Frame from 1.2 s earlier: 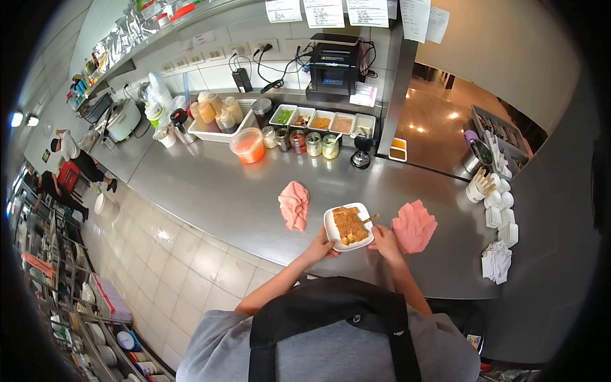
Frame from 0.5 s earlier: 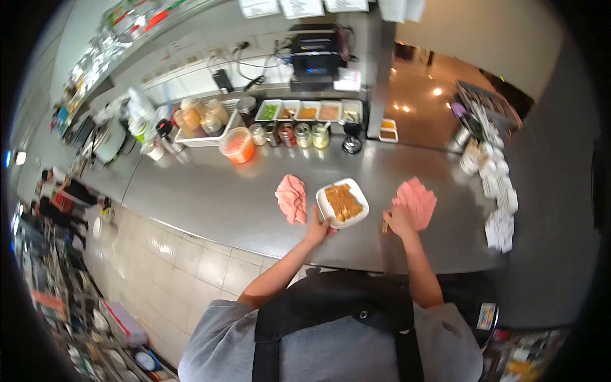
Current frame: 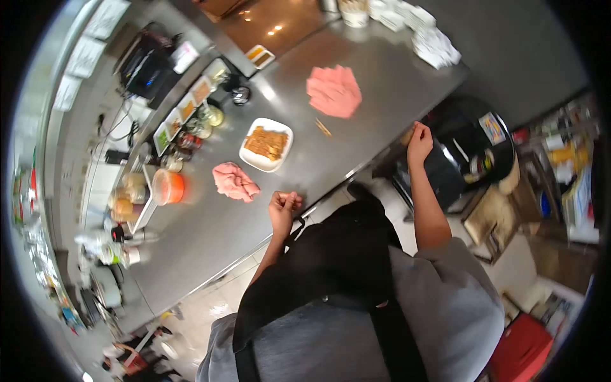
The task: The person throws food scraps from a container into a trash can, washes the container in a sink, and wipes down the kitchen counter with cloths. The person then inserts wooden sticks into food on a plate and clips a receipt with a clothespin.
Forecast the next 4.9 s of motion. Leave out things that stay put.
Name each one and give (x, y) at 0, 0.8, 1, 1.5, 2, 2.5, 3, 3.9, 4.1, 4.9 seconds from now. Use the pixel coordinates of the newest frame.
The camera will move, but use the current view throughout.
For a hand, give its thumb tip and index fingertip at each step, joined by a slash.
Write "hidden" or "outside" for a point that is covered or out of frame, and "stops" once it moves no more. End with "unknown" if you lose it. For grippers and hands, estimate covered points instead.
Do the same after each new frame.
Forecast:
white square plate of fried food: (266, 144) (266, 144) (266, 144) (266, 144) (266, 144) (266, 144) (266, 144) (266, 144) (266, 144) (268, 131)
wooden food sticks: hidden hidden hidden hidden hidden hidden hidden (270, 57) (260, 101) (273, 107)
left hand: (292, 193)/(291, 197) (303, 226)/(308, 225) (310, 236)/(313, 230) (311, 232)/(303, 208) (306, 230)/(296, 211) (314, 218)/(296, 205) (327, 224)/(304, 217) (330, 235)/(306, 229) (331, 247)/(307, 245) unknown
right hand: (418, 125)/(414, 123) (337, 187)/(335, 179) (337, 191)/(332, 181) (343, 197)/(337, 187) (409, 123)/(408, 117) (337, 36)/(332, 34) (304, 13)/(303, 3) (278, 56)/(273, 56) (261, 99)/(257, 101) (291, 119)/(292, 124)

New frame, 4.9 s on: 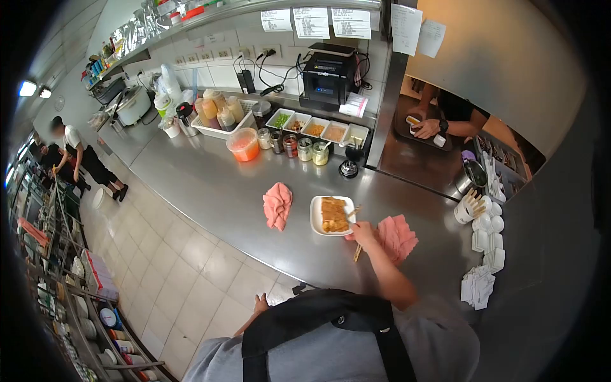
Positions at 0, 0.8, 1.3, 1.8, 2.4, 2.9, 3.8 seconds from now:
white square plate of fried food: (332, 215) (426, 171) (420, 106) stops
wooden clothespin: (358, 252) (358, 252) (358, 252) (358, 252) (358, 252) (318, 255) (278, 256)
crumpled pink cloth: (277, 205) (277, 205) (284, 211) (301, 227) stops
folded pink cloth: (395, 238) (395, 238) (388, 242) (347, 233) stops
wooden food sticks: (352, 212) (440, 179) (442, 166) hidden hidden hidden hidden
white paper receipt: (311, 23) (311, 23) (311, 23) (311, 23) (299, 33) (271, 242) (268, 244)
right hand: (352, 225)/(349, 228) (432, 181)/(430, 183) (393, 232)/(393, 224) (349, 228)/(351, 218) (308, 56)/(300, 53) (311, 251)/(313, 240) (277, 256)/(278, 252)

